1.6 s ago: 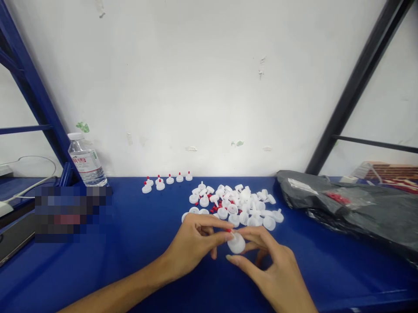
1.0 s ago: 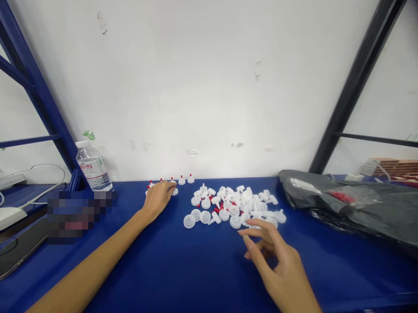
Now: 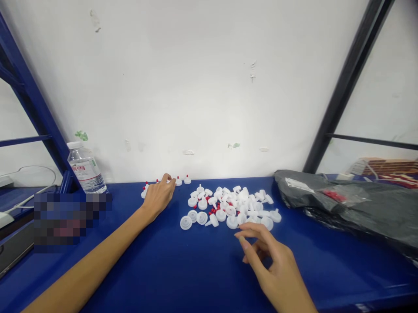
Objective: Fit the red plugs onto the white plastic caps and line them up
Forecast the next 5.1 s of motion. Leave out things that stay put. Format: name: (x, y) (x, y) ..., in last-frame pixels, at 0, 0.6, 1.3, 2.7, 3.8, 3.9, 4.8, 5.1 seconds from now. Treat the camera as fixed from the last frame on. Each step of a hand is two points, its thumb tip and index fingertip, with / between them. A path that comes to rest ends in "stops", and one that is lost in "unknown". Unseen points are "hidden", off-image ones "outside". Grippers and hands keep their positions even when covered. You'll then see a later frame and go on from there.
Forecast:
left hand: (174, 184)/(174, 182) (167, 180)/(168, 181) (173, 173)/(174, 175) (164, 178)/(167, 181) (164, 182)/(169, 184) (163, 182)/(169, 184) (165, 183)/(170, 185) (166, 184)/(171, 184)
right hand: (243, 240)/(240, 231) (241, 242)/(238, 236) (241, 241)/(237, 238) (241, 245)/(237, 240) (241, 246)/(236, 242) stops

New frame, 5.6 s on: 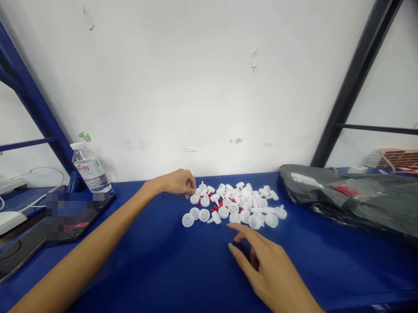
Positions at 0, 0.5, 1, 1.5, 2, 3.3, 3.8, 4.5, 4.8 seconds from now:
white plastic nozzle cap: (216, 217) (216, 219) (212, 207) (205, 214) (207, 210) (185, 181) (183, 183) (179, 183) (178, 183)
small red plug: hidden hidden (188, 190) (196, 198) (199, 201) hidden hidden hidden (177, 178)
left hand: (194, 194)/(193, 197) (197, 205)/(199, 206) (191, 189)/(191, 189) (196, 196)/(198, 197) (200, 199)/(204, 198) (187, 177)/(189, 174) (183, 179)/(184, 179) (182, 176)/(182, 177) (197, 202)/(191, 203)
right hand: (236, 247)/(228, 227) (224, 229)/(216, 214) (212, 214)/(217, 207) (208, 220)/(212, 213) (208, 217)/(213, 210) (216, 197)/(215, 195) (222, 199)/(216, 199) (225, 198)/(220, 196) (218, 214)/(210, 206)

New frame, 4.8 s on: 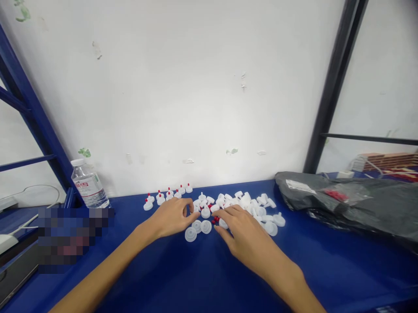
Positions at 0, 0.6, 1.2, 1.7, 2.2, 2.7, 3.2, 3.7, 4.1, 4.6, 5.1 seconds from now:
white plastic nozzle cap: (191, 234) (182, 212) (237, 196) (236, 197) (235, 194) (230, 194) (230, 196) (236, 196) (229, 193) (190, 191) (188, 193)
small red plug: hidden hidden hidden hidden hidden (218, 186) (223, 189) (227, 190) (219, 185) hidden hidden
left hand: (199, 214)/(193, 215) (191, 207)/(190, 202) (221, 203)/(218, 209) (212, 219)/(212, 216) (217, 197)/(215, 201) (222, 185)/(224, 189) (226, 186)/(227, 190) (231, 186)/(231, 190) (222, 185)/(220, 188) (189, 190)/(188, 190) (188, 187)/(186, 185)
right hand: (220, 224)/(212, 217) (219, 215)/(212, 209) (234, 202)/(231, 188) (232, 201)/(227, 193) (232, 200)/(231, 190) (229, 201)/(232, 188) (231, 202)/(233, 190) (231, 200)/(235, 192) (225, 202)/(233, 182) (229, 202)/(232, 187) (231, 202)/(230, 193)

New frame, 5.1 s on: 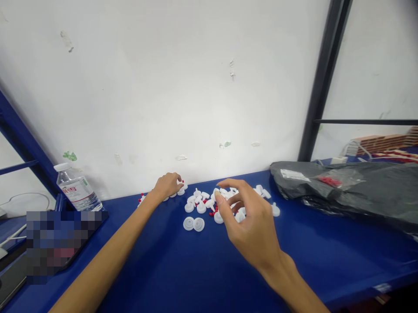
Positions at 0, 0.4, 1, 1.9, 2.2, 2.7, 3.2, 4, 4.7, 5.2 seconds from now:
white plastic nozzle cap: (189, 223) (189, 223) (189, 223) (189, 223) (189, 223) (189, 223) (188, 224) (185, 209) (218, 206) (223, 200)
left hand: (182, 184)/(180, 183) (182, 182)/(185, 181) (170, 174)/(170, 174) (138, 196)/(141, 185) (176, 190)/(177, 189) (184, 190)/(188, 191) (192, 212)/(190, 218) (191, 202)/(195, 206) (209, 207)/(213, 203) (211, 218)/(215, 217)
right hand: (220, 197)/(218, 188) (221, 198)/(218, 193) (222, 198)/(217, 195) (219, 200)/(215, 200) (219, 200)/(216, 200) (224, 196)/(219, 196) (232, 205)/(232, 196) (239, 189)/(239, 168) (220, 208)/(211, 199) (223, 203)/(216, 195)

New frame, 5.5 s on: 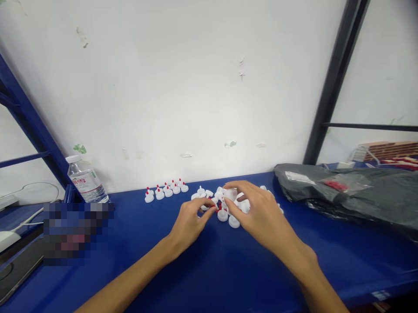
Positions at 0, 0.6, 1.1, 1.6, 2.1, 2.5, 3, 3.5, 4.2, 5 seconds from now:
white plastic nozzle cap: (229, 195) (217, 202) (218, 204) (218, 205) (186, 192) (144, 206) stops
white plastic nozzle cap: (201, 222) (201, 222) (201, 222) (201, 222) (201, 222) (201, 222) (201, 222) (200, 222) (204, 205) (227, 223)
small red plug: (217, 209) (207, 201) (209, 201) (209, 204) hidden hidden hidden (141, 200) stops
small red plug: hidden hidden hidden hidden hidden hidden hidden hidden (202, 220) (207, 207)
left hand: (216, 208)/(216, 208) (208, 201)/(212, 199) (210, 203)/(214, 201) (211, 204)/(215, 202) (186, 193)/(190, 194) (142, 204)/(144, 206) (148, 194)/(141, 202) (206, 217)/(204, 223) (205, 209)/(206, 208) (206, 210)/(212, 209)
right hand: (230, 199)/(224, 190) (222, 208)/(215, 197) (223, 210)/(214, 200) (223, 212)/(214, 194) (222, 204)/(217, 184) (230, 198)/(222, 190) (230, 198)/(222, 194) (227, 201)/(219, 197) (226, 206)/(217, 193) (231, 229)/(218, 219)

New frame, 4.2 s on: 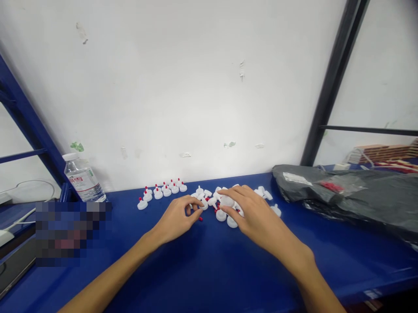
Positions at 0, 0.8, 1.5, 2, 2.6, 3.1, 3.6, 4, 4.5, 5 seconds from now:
white plastic nozzle cap: (202, 204) (221, 223) (215, 221) (215, 221) (166, 204) (154, 201) stops
white plastic nozzle cap: (190, 205) (190, 205) (190, 205) (190, 205) (190, 205) (190, 205) (190, 205) (190, 205) (190, 207) (219, 219)
small red plug: (201, 219) (205, 207) (211, 212) (212, 212) (174, 199) (155, 193) (152, 193) stops
left hand: (204, 209)/(205, 207) (205, 209)/(211, 209) (213, 212)/(214, 213) (215, 213)/(217, 212) (166, 198)/(167, 205) (153, 195)/(155, 200) (152, 196)/(155, 195) (163, 188)/(163, 186) (191, 202)/(192, 201) (218, 215)/(216, 217)
right hand: (225, 206)/(216, 193) (229, 228)/(217, 219) (222, 225)/(215, 205) (218, 226)/(212, 202) (218, 215)/(213, 195) (220, 213)/(213, 197) (221, 213)/(213, 197) (223, 208)/(216, 198) (225, 206)/(218, 208) (217, 224)/(215, 212)

